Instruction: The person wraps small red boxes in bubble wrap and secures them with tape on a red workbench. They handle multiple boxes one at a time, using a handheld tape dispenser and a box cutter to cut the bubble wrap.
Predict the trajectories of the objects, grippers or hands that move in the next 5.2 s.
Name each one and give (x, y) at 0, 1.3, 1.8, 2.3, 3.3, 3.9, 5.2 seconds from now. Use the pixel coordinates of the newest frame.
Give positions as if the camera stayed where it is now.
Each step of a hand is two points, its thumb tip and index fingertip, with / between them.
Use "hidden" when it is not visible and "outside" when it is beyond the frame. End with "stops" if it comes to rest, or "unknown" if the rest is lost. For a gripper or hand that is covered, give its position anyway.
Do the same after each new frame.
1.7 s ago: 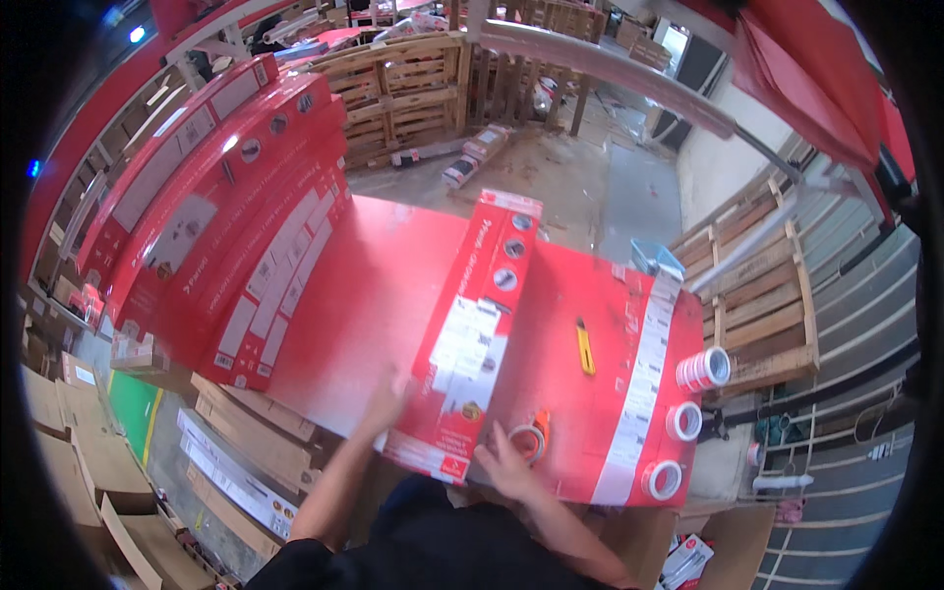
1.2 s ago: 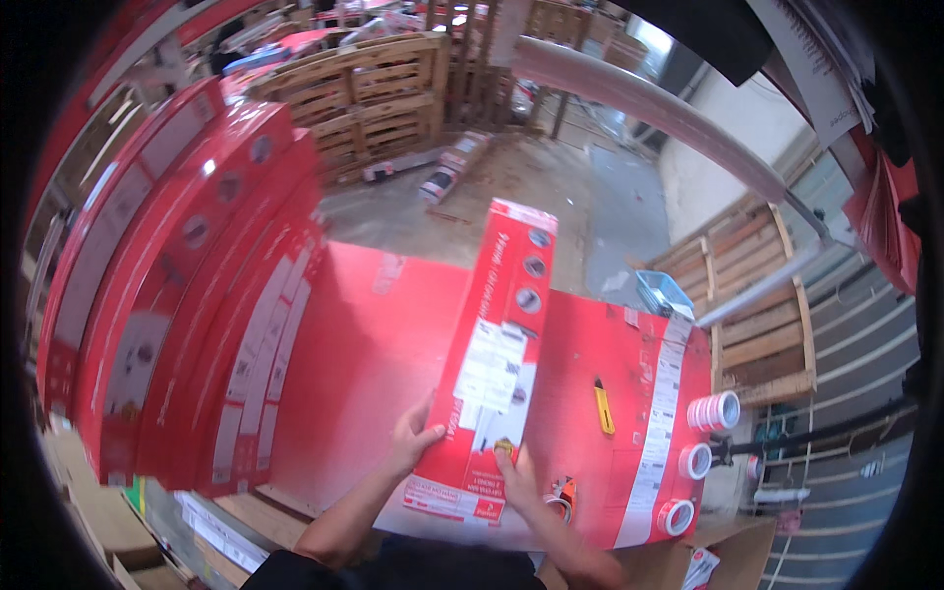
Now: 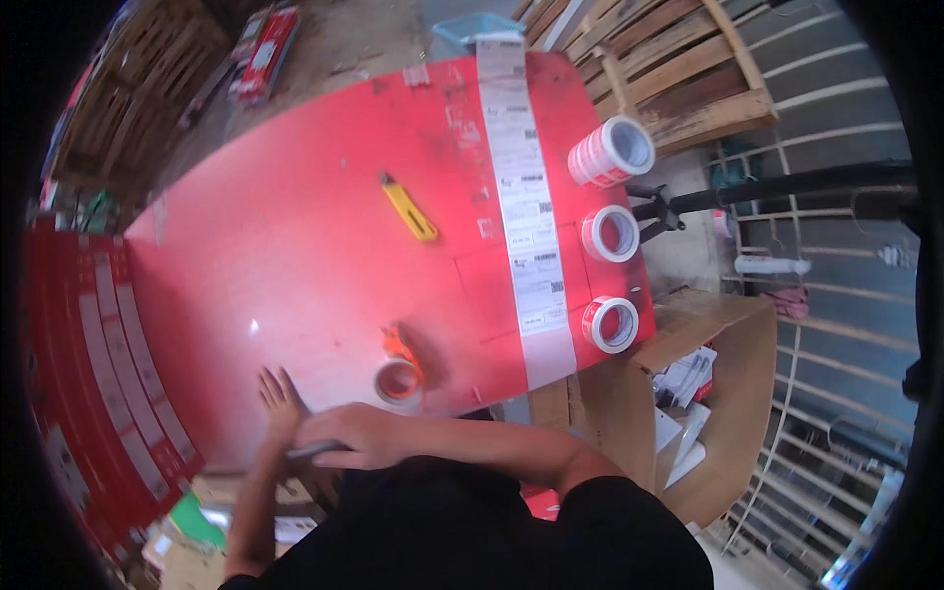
long brown cardboard box: hidden (250, 483) (250, 483) (246, 487) (206, 415) (351, 372) (351, 385)
orange tape dispenser: (398, 372) (398, 372) (398, 372) (398, 372) (436, 316) (512, 502) (466, 439)
left hand: (328, 415)/(273, 365) (341, 405)/(286, 338) (401, 456)/(371, 453) (277, 484)/(279, 494) (316, 524)/(285, 513) (432, 450)/(434, 444) (438, 454)/(434, 421)
right hand: (324, 459)/(306, 446) (470, 421)/(453, 394) (454, 434)/(443, 408) (457, 408)/(444, 388) (449, 305)/(455, 292) (520, 488)/(530, 469) (452, 427)/(455, 406)

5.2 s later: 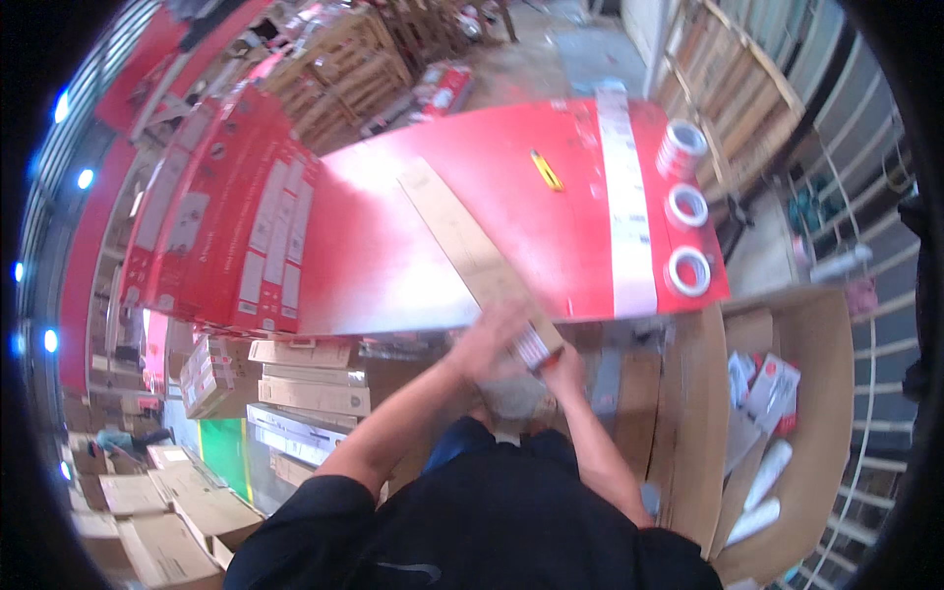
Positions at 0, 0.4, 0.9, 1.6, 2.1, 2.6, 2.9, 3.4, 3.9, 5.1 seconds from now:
long brown cardboard box: (475, 258) (353, 168) (474, 272) (509, 269) (507, 273) (489, 252) (425, 220) (416, 208) stops
orange tape dispenser: (549, 358) (529, 285) (557, 383) (590, 413) (554, 370) (543, 337) (536, 316) (523, 276) stops
white shipping label: (630, 243) (630, 243) (630, 243) (630, 243) (630, 243) (630, 243) (630, 243) (630, 243) (635, 278) (696, 183)
strip of shipping labels: (624, 199) (624, 199) (624, 199) (624, 199) (624, 199) (624, 199) (624, 199) (624, 199) (623, 201) (544, 119)
left hand: (520, 357)/(528, 313) (333, 187)/(306, 146) (395, 207)/(385, 180) (541, 343)/(540, 353) (531, 338)/(519, 270) (526, 321)/(520, 275) (428, 239)/(427, 220) (438, 278)/(420, 250) (623, 330)/(630, 325) (600, 358)/(599, 348)
right hand: (538, 358)/(547, 341) (534, 285)/(534, 268) (559, 388)/(568, 369) (583, 429)/(604, 409) (547, 375)/(557, 354) (522, 361)/(535, 334) (471, 345)/(484, 337) (559, 283)/(571, 275) (624, 333)/(631, 329) (714, 166)/(717, 152)

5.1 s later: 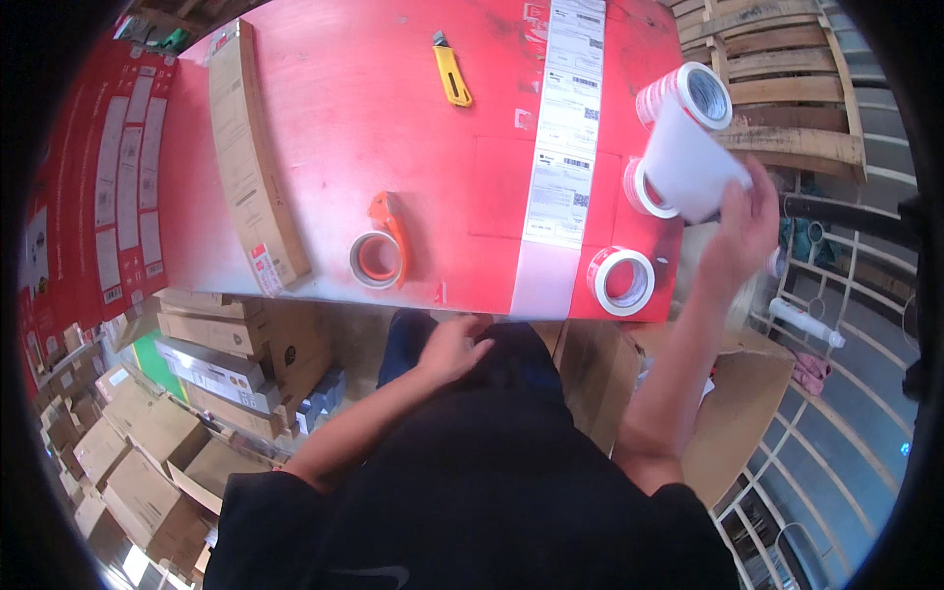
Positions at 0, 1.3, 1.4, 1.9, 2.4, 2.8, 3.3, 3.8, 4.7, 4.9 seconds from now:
long brown cardboard box: (248, 159) (229, 160) (236, 161) (262, 165) (284, 162) (277, 155) outside outside stops
white shipping label: (690, 165) (707, 192) (682, 183) (220, 60) (247, 181) (210, 167) hidden hidden hidden hidden
left hand: (483, 341)/(485, 325) (246, 277)/(202, 264) (249, 276)/(205, 267) (245, 292)/(203, 265) (246, 291)/(204, 267) (224, 293)/(204, 265) (148, 48)/(146, 52) (337, 284)/(344, 274) (468, 441)/(479, 434) (444, 457)/(456, 454)
right hand: (735, 182)/(749, 160) (729, 215)/(746, 187) (704, 191)/(725, 161) (212, 123)/(191, 98) (223, 192)/(219, 168) (218, 223)/(203, 196) (322, 141)/(328, 108) (335, 121)/(340, 98) (377, 450)/(370, 454) (417, 446)/(418, 450)

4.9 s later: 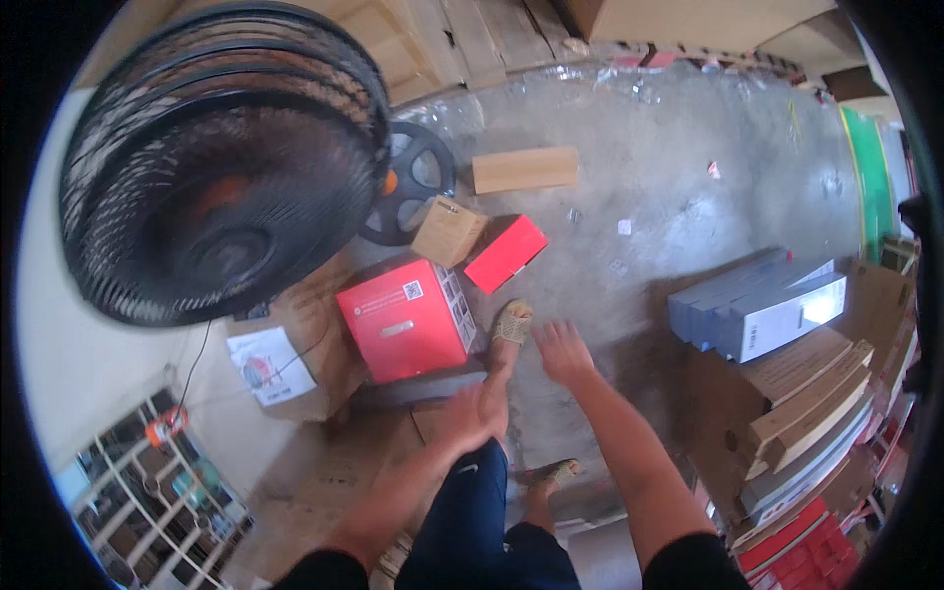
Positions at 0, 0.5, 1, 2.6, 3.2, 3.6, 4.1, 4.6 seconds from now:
small red box: (506, 254) (513, 266) (638, 524) outside outside outside outside outside
long slim red box: hidden hidden hidden hidden outside outside outside (744, 579)
left hand: (501, 416)/(478, 386) (506, 416)/(485, 392) (490, 399)/(477, 398) unknown
right hand: (546, 357)/(538, 328) (506, 273)/(500, 252) (619, 549)/(654, 536) outside outside outside outside outside

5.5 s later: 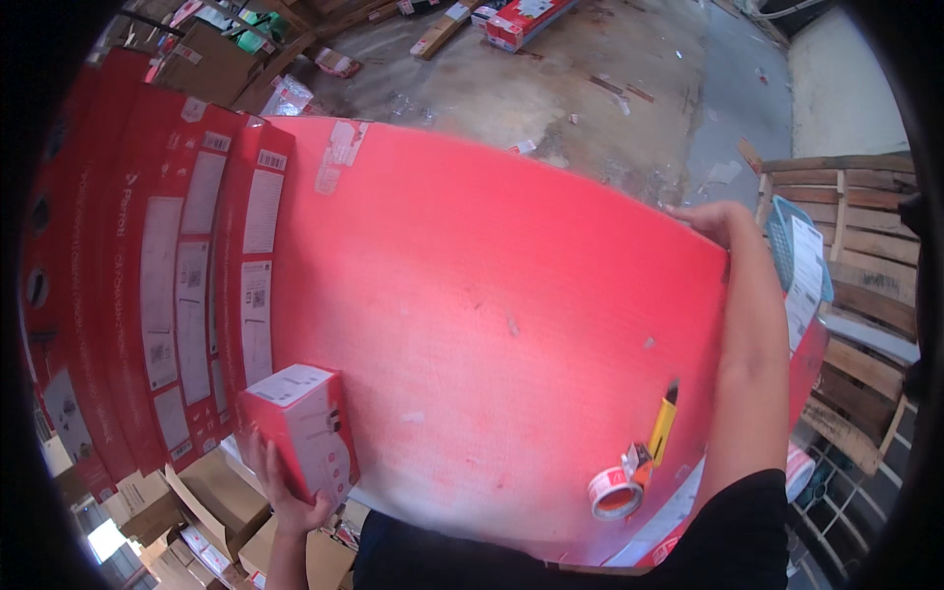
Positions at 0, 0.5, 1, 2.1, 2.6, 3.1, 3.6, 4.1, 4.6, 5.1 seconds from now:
bubble wrap sheet: hidden hidden hidden (544, 222) (574, 212) (591, 90) (573, 134) (537, 114) (593, 257) (569, 428)
left hand: (324, 489)/(269, 440) (322, 492)/(260, 443) (330, 458)/(275, 418) (312, 437)/(274, 392) (315, 451)/(283, 409) (497, 177)/(499, 155) (514, 119)/(505, 119) (584, 164)/(562, 151) (584, 384)/(578, 383) (490, 532)/(486, 514)
right hand: (660, 216)/(665, 248) (600, 198)/(613, 195) (578, 279)/(596, 274) (611, 243)/(617, 246) (587, 181)/(589, 182) (675, 112)/(659, 101) (577, 138)/(578, 164) (586, 167)/(590, 173) (591, 137)/(607, 132) (657, 170)/(666, 155)

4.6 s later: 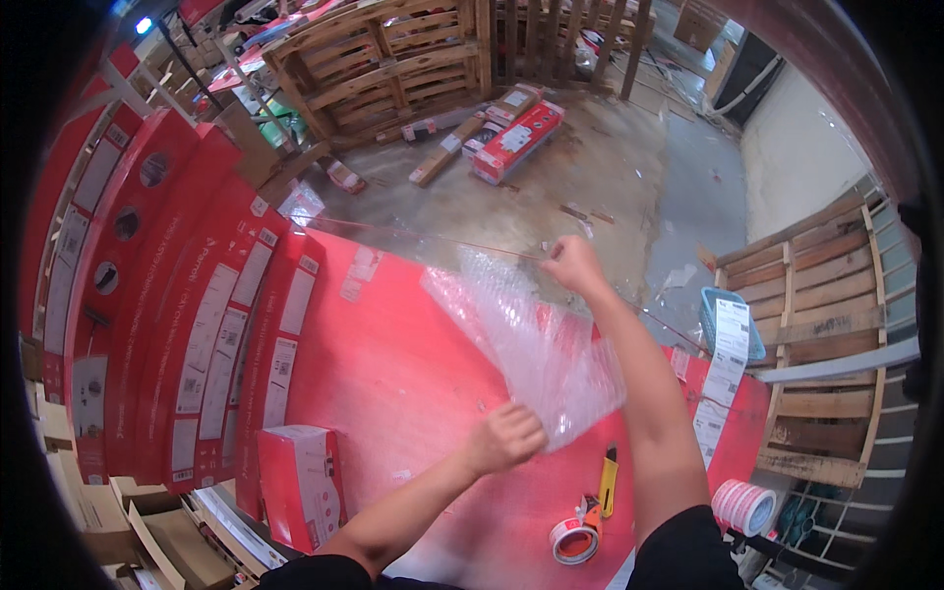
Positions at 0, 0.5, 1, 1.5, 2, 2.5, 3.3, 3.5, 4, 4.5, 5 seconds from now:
orange tape dispenser: (577, 535) (577, 535) (577, 535) (582, 582) hidden hidden outside outside outside hidden hidden
small red box: (301, 484) (301, 484) (301, 484) (301, 484) (301, 484) (301, 484) (299, 476) (277, 502) (414, 528) (406, 494) (406, 494)
bubble wrap sheet: (528, 347) (513, 448) (477, 458) (464, 473) (470, 457) (467, 438) (439, 489) (417, 504) (417, 504) (444, 443) (449, 415)
yellow box cutter: (608, 482) (608, 482) (633, 504) (637, 523) stops
left hand: (534, 443)/(529, 441) (463, 564)/(460, 545) (385, 511)/(390, 472) (361, 563)/(357, 552) (465, 344)/(433, 301) (392, 332)/(379, 284) (319, 502)/(255, 448) (283, 526)/(231, 464) (366, 525)/(412, 497) (407, 317)/(406, 272) (414, 296)/(407, 249)
right hand: (542, 267)/(555, 262) (585, 287)/(593, 275) (611, 504)/(625, 514) (589, 580)/(602, 580) (606, 347)/(619, 356) (584, 395)/(580, 403) (399, 554)/(397, 521) (378, 558)/(374, 525) (371, 570)/(367, 541) (581, 364)/(597, 364) (608, 330)/(610, 333)

